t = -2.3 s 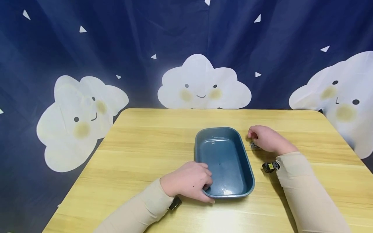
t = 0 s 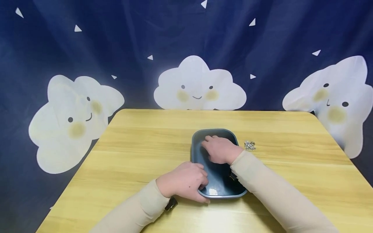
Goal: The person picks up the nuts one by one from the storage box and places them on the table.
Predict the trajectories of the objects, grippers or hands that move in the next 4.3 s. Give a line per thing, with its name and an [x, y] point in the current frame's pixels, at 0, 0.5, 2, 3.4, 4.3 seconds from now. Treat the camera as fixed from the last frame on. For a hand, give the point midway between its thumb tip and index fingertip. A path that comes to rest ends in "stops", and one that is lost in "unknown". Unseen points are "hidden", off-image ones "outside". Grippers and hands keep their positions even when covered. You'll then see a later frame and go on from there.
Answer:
right hand: [206, 152] [206, 153] [209, 159] [256, 135] [255, 142]

